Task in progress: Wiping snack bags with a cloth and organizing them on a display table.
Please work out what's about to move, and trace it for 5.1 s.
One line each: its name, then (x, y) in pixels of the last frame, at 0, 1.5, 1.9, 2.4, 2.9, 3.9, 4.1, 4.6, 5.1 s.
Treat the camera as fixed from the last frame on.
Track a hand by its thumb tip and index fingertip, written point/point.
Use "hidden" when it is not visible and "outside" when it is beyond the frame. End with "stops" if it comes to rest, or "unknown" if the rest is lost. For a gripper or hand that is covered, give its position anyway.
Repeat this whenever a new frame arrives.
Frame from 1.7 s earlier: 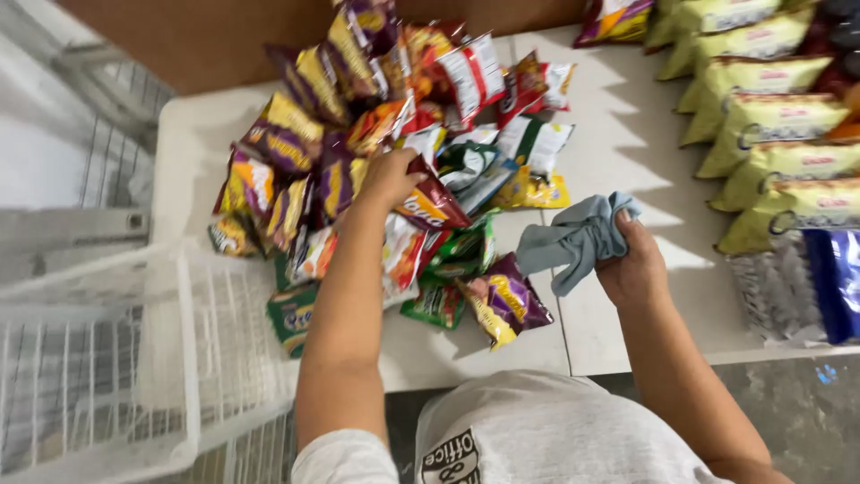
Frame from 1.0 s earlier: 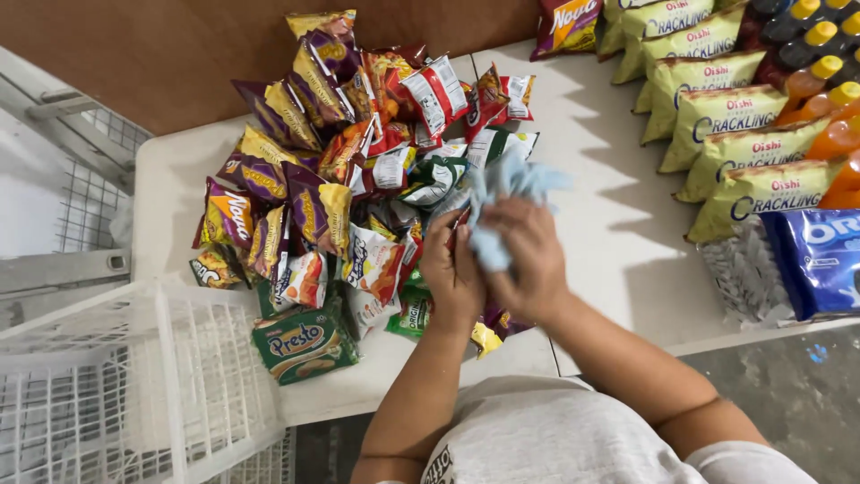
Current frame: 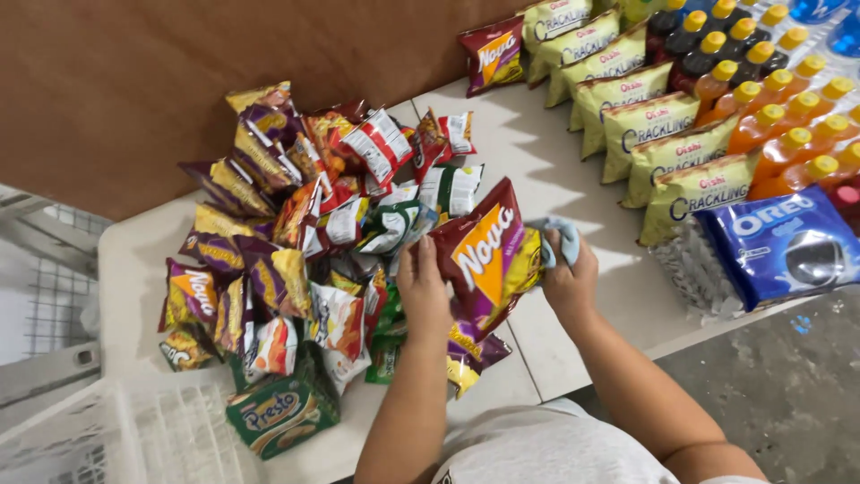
light blue cloth: (562, 242) (514, 133) (528, 145) (512, 190) (548, 250) (394, 233) (425, 218) (520, 236) (564, 263)
maroon Nova snack bag: (486, 255) (513, 81) (524, 66) (511, 66) stops
maroon Nova snack bag: hidden hidden hidden hidden hidden (401, 269) (403, 264) (469, 296) (483, 292)
dark green snack bag: (390, 225) (390, 225) (390, 225) (404, 232) (398, 242) stops
left hand: (434, 239)/(440, 239) (486, 57)/(474, 60) (505, 63)/(489, 66) (399, 236)/(378, 235) (418, 285)/(409, 264) (389, 268)/(410, 258) (377, 282)/(385, 262) (426, 285)/(436, 263) (487, 340)/(464, 289)
right hand: (545, 234)/(542, 232) (519, 84)/(526, 97) (542, 93)/(555, 100) (513, 221)/(516, 203) (558, 267)/(564, 253) (407, 222)/(383, 192) (441, 232)/(435, 198) (511, 240)/(506, 230) (575, 246)/(571, 280)

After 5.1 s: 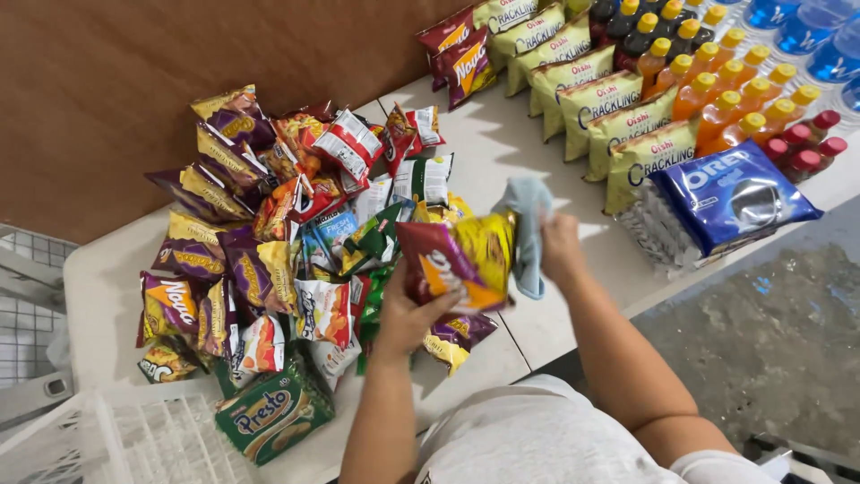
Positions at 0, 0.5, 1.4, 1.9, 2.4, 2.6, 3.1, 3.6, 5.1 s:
light blue cloth: (528, 229) (526, 240) (495, 145) (499, 141) (505, 166) (519, 196) (517, 264) (500, 272) (496, 244)
maroon Nova snack bag: (457, 262) (495, 287) (481, 101) (487, 78) (468, 83) stops
purple Piattos snack bag: (259, 272) (259, 272) (259, 272) (259, 272) (259, 272) (264, 266) (263, 250) (311, 287) (292, 315)
purple Piattos snack bag: (230, 160) (230, 160) (230, 160) (230, 160) (230, 160) (230, 160) (230, 160) (230, 160) (303, 184)
left hand: (465, 303)/(438, 260) (479, 310)/(471, 269) (483, 93)/(473, 73) (492, 72)/(464, 40) (400, 241)/(386, 228) (302, 296)/(282, 289) (288, 274)/(277, 273) (303, 273)/(292, 265) (349, 200)/(343, 195)
right hand: (536, 210)/(537, 243) (544, 256)/(540, 225) (486, 111)/(496, 104) (506, 115)/(512, 108) (507, 198)/(498, 189) (516, 227)/(509, 219) (521, 255)/(519, 239) (508, 261)/(501, 251) (501, 230)/(496, 226)

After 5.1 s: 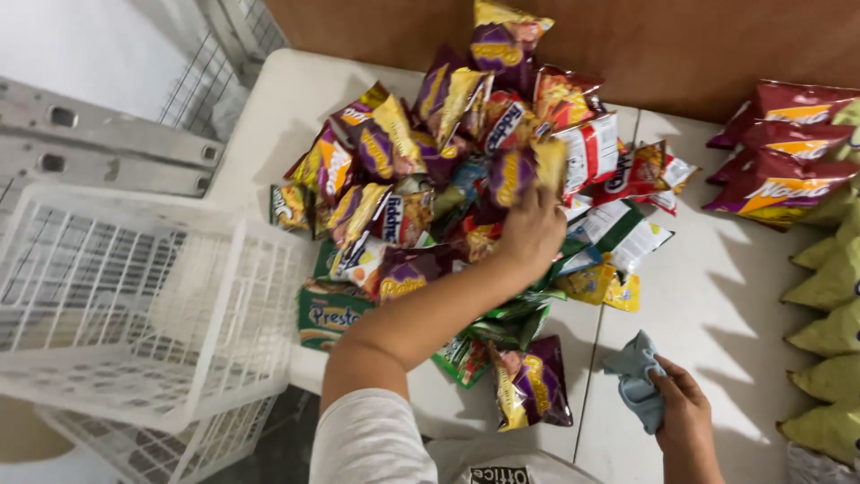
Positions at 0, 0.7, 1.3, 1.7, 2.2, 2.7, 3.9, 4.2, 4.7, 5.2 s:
light blue cloth: (637, 378) (610, 401) (562, 312) (586, 337) (578, 346) (498, 214) (726, 436) (574, 335) (644, 465) (713, 296)
maroon Nova snack bag: (360, 108) (360, 108) (360, 108) (384, 117) (386, 109) (429, 84) (637, 373) (605, 423) (596, 327) (729, 243)
purple Piattos snack bag: (357, 214) (382, 216) (355, 204) stops
left hand: (547, 222)/(546, 212) (405, 239)/(390, 210) (336, 172)/(326, 161) (346, 123)/(342, 110) (370, 97)/(364, 99) (401, 136)/(385, 114) (599, 399)/(596, 356) (556, 415)/(560, 376) (567, 304)/(576, 297) (720, 224)/(728, 220)
right hand: (658, 374)/(654, 361) (627, 394)/(625, 382) (584, 315)/(583, 293) (606, 356)/(615, 336) (590, 360)/(602, 351) (487, 256)/(497, 233) (768, 384)/(724, 375) (662, 384)/(641, 360) (656, 429)/(652, 415) (735, 276)/(745, 265)

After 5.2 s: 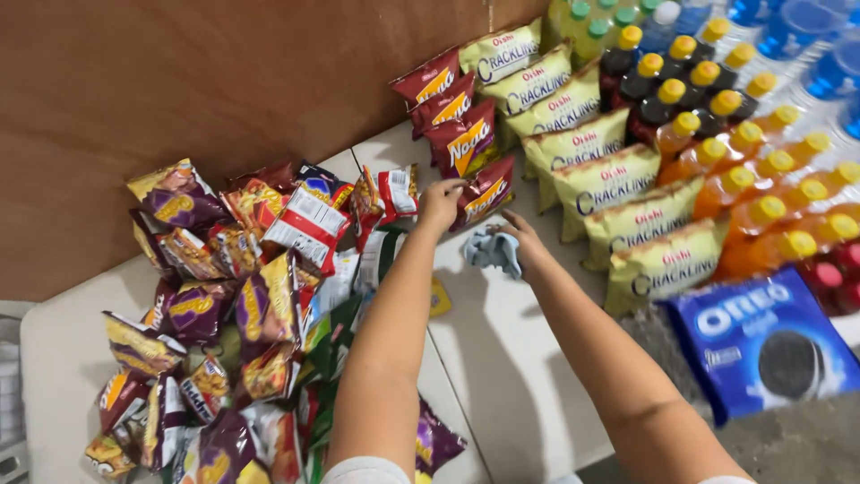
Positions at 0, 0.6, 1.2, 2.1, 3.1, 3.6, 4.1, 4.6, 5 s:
light blue cloth: (492, 251) (497, 232) (479, 296) (471, 303) (471, 306) (466, 310) (336, 388) (416, 351) (493, 329)
maroon Nova snack bag: (484, 194) (491, 177) (490, 163) stops
maroon Nova snack bag: hidden hidden hidden (136, 331) (193, 304) (96, 313) (240, 387) (372, 385) (435, 374)
purple Piattos snack bag: (141, 346) (141, 346) (141, 346) (107, 385) (141, 399) stops
left hand: (462, 189)/(465, 182) (465, 193)/(453, 174) (336, 368)/(326, 312) (200, 322)/(168, 293) (184, 318)/(189, 326) (81, 329)/(84, 333) (221, 409)/(228, 414) (374, 390)/(384, 403) (374, 398)/(387, 412)
right hand: (488, 230)/(495, 210) (494, 217)/(487, 205) (473, 280)/(484, 264) (473, 296)/(482, 292) (474, 302)/(483, 298) (471, 305)/(480, 300) (363, 386)/(347, 318) (405, 415)/(379, 393) (489, 303)/(475, 288)

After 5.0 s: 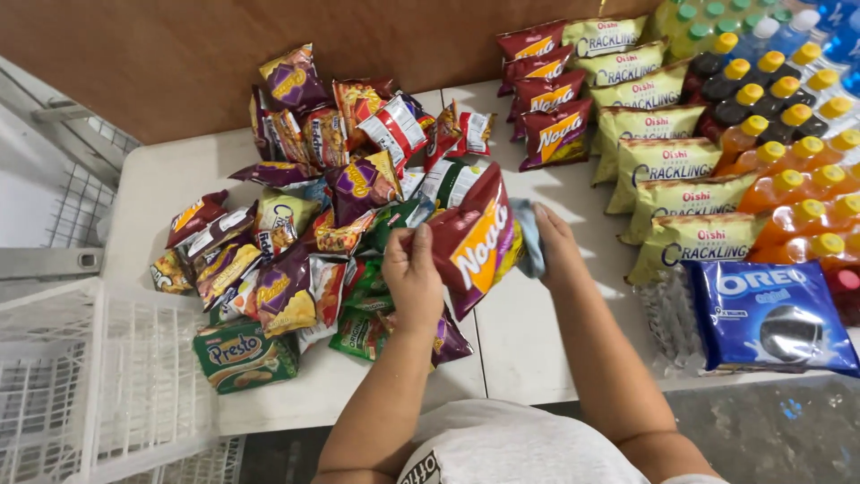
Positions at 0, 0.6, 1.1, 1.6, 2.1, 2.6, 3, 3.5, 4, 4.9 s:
light blue cloth: (528, 238) (560, 236) (545, 305) (565, 217) (576, 205) (537, 233) (544, 243) (533, 233) (400, 187) (575, 243)
maroon Nova snack bag: (477, 242) (503, 286) (503, 206) (569, 173) (576, 145) (583, 147) stops
maroon Nova snack bag: (196, 216) (196, 216) (196, 216) (196, 216) (196, 216) (196, 216) (212, 211) (159, 166) (398, 231) (503, 250)
left hand: (433, 223)/(438, 242) (456, 244)/(452, 250) (460, 192)/(460, 196) (545, 147)/(547, 151) (585, 156)/(582, 138) (174, 219)/(179, 221) (187, 228)/(207, 244) (146, 195)/(140, 187) (412, 237)/(416, 217) (463, 234)/(473, 235)
right hand: (534, 211)/(523, 201) (569, 190)/(547, 215) (554, 297)/(540, 287) (570, 189)/(573, 178) (563, 178)/(560, 173) (514, 257)/(526, 231) (519, 266)/(536, 242) (532, 256)/(532, 240) (416, 220)/(401, 184) (569, 208)/(562, 222)

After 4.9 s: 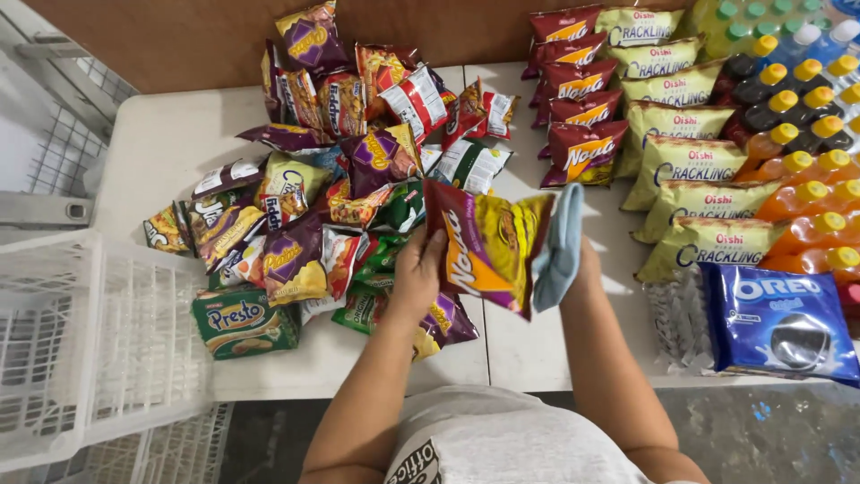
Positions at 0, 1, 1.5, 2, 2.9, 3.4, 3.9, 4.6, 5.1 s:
light blue cloth: (559, 247) (563, 257) (579, 233) (569, 245) (496, 270) (500, 267) (497, 257) stops
maroon Nova snack bag: (486, 247) (582, 200) (609, 178) (594, 191) stops
purple Piattos snack bag: (271, 81) (271, 81) (271, 81) (271, 81) (271, 81) (271, 81) (271, 81) (214, 131) (202, 140)
purple Piattos snack bag: (284, 136) (284, 136) (284, 136) (284, 136) (284, 136) (284, 136) (284, 136) (284, 136) (254, 156)
purple Piattos snack bag: (310, 38) (310, 38) (310, 38) (310, 38) (310, 38) (310, 38) (309, 79) (333, 95) (333, 95)
red-orange Piattos snack bag: (383, 73) (383, 73) (383, 73) (383, 73) (367, 88) (422, 171) (438, 167) stops
left hand: (447, 228)/(457, 230) (576, 181)/(574, 181) (607, 164)/(603, 155) (513, 166)/(516, 153) (334, 98)/(340, 107) (362, 180)/(363, 177) (368, 100)/(365, 76) (219, 144)/(199, 137) (265, 164)/(224, 151)
right hand: (556, 211)/(548, 225) (574, 240)/(579, 220) (591, 206)/(586, 201) (584, 219)/(580, 221) (481, 276)/(494, 248) (489, 280)/(498, 249) (489, 272)/(499, 242) (488, 270)/(497, 242) (488, 275)/(494, 247)

